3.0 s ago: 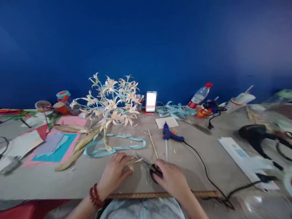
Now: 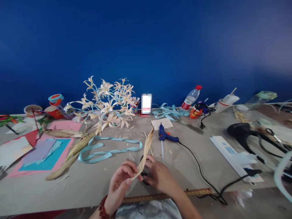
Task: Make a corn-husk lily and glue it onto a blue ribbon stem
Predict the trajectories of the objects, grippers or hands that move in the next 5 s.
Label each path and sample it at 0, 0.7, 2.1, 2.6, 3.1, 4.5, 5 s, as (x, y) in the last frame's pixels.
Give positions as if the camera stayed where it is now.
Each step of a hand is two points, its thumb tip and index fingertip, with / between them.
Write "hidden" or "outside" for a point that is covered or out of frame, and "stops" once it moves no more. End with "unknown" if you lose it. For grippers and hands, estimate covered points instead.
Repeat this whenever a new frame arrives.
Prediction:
long pale corn-husk strip: (146, 155) (149, 156) (143, 159) (138, 157) (139, 158) (169, 146) (157, 152)
small corn-husk petal: hidden hidden hidden hidden hidden (96, 139) (108, 141)
left hand: (129, 180)/(132, 179) (142, 171)/(140, 172) (141, 164)/(140, 162) (139, 164)/(139, 167) (140, 165)/(138, 169) (98, 145)/(93, 141) (133, 163)/(133, 160)
right hand: (146, 178)/(141, 170) (143, 170)/(145, 169) (144, 168)/(143, 168) (144, 169)/(141, 164) (143, 168)/(144, 170) (167, 153)/(168, 160) (148, 160)/(149, 165)

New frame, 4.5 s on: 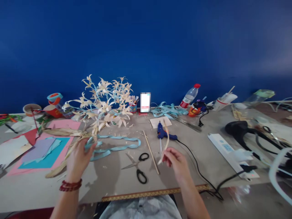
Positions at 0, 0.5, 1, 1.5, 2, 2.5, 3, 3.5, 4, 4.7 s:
long pale corn-husk strip: (167, 144) (155, 149) (157, 147) (156, 149) (149, 154) (133, 146) (143, 143) (151, 145) (142, 146) (149, 146)
thin wooden stick: (151, 151) (151, 151) (151, 151) (151, 151) (151, 151) (149, 146) (146, 147) (138, 151) (134, 155) (131, 157)
small corn-husk petal: (95, 137) (107, 139) (104, 141) (108, 143) stops
left hand: (97, 143)/(92, 139) (131, 160)/(132, 157) (109, 141)/(109, 139) (92, 153)/(79, 145) (135, 165)/(135, 171) (129, 159)/(131, 156) (136, 157)/(135, 159) (138, 160)/(139, 165) (136, 163)/(137, 168) (135, 165)/(136, 169)
right hand: (165, 150)/(166, 157) (146, 157)/(148, 162) (147, 157)/(148, 162) (142, 158)/(143, 161) (148, 156)/(143, 164) (153, 150)/(153, 152) (150, 153)/(151, 157) (142, 156)/(143, 165) (139, 160)/(141, 171) (139, 165)/(138, 173)

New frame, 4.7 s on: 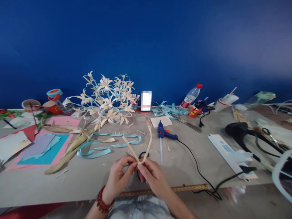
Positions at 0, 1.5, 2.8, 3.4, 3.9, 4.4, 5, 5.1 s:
long pale corn-husk strip: (150, 145) (144, 154) (144, 153) (146, 155) (143, 156) (147, 156) (144, 170) (144, 171)
thin wooden stick: (135, 156) (138, 159) (135, 162) (136, 161) (134, 163) (137, 160) (140, 159) (142, 160)
left hand: (135, 163)/(136, 167) (133, 165)/(135, 167) (137, 171)/(138, 173) (138, 171)/(139, 174) (140, 171)/(141, 173) (139, 168)/(139, 171) (138, 171)/(137, 175) (139, 172)/(137, 176)
right hand: (140, 164)/(138, 172) (143, 164)/(142, 180) (141, 167)/(143, 184) (142, 168)/(144, 184) (142, 168)/(143, 184) (143, 166)/(141, 180) (147, 167)/(149, 184) (148, 168)/(152, 186)

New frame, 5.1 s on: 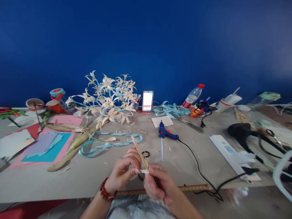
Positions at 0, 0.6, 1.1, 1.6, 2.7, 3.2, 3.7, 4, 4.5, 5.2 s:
black-handled scissors: (141, 164) (141, 164) (141, 164) (141, 164) (141, 164) (141, 164) (139, 164) (142, 165) (148, 171) (145, 176)
long pale corn-husk strip: (145, 170) (141, 155) (146, 163) (145, 164) (128, 144) (129, 152) (122, 153) (120, 153) (127, 154) (132, 155)
thin wooden stick: (143, 159) (147, 148) (138, 159) (137, 161) (153, 136) stops
left hand: (140, 171)/(138, 174) (136, 161)/(136, 162) (137, 168)/(137, 171) (139, 170)/(139, 173) (128, 150)/(127, 150) (132, 156)/(131, 157) (125, 158)/(124, 159) (123, 156)/(123, 158) (126, 154)/(125, 157) (136, 156)/(134, 162)
right hand: (149, 167)/(152, 185) (150, 158)/(147, 158) (144, 166)/(143, 173) (143, 166)/(145, 180) (138, 162)/(135, 159) (136, 167)/(137, 165) (142, 168)/(143, 159) (148, 170)/(146, 163) (151, 182)/(150, 178) (147, 191)/(149, 185)

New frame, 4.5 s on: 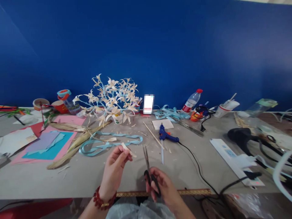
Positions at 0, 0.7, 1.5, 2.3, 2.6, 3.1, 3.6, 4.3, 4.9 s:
black-handled scissors: (149, 170) (146, 174) (157, 157) (158, 158) (144, 175) (144, 174) (152, 168) (163, 160) (153, 165)
long pale corn-husk strip: (128, 150) (133, 152) (140, 166) (144, 163) (140, 157) (140, 159) (139, 160) (144, 162) (137, 156)
left hand: (128, 150)/(127, 153) (137, 153)/(135, 158) (132, 163)/(133, 167) (141, 165)/(141, 168) (138, 160)/(137, 163) (138, 161)/(137, 164) (138, 161)/(136, 165) (137, 161)/(139, 158) (139, 160)/(139, 164)
right hand: (152, 180)/(150, 178) (148, 187)/(149, 184) (143, 170)/(150, 164) (147, 165)/(151, 162) (145, 187)/(145, 185) (145, 184)/(145, 184) unknown

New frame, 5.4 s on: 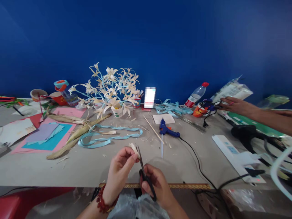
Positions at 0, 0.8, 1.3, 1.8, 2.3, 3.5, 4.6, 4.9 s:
black-handled scissors: (143, 172) (144, 172) (146, 175) (146, 174) (145, 173) (149, 151) (143, 169) (143, 169)
long pale corn-husk strip: (135, 150) (135, 150) (138, 152) (138, 152) (136, 152) (138, 159) (133, 150) (133, 150)
left hand: (136, 154)/(136, 159) (137, 153)/(137, 159) (137, 158)/(137, 164) (137, 160)/(136, 165) (137, 159)/(135, 164) (138, 156)/(135, 154) stops
right hand: (144, 184)/(144, 179) (144, 185)/(146, 181) (148, 190)/(149, 185) (148, 187)/(149, 183) (148, 183)/(149, 182) (138, 163)/(143, 154) (143, 180)/(145, 177) (141, 180)/(148, 178)

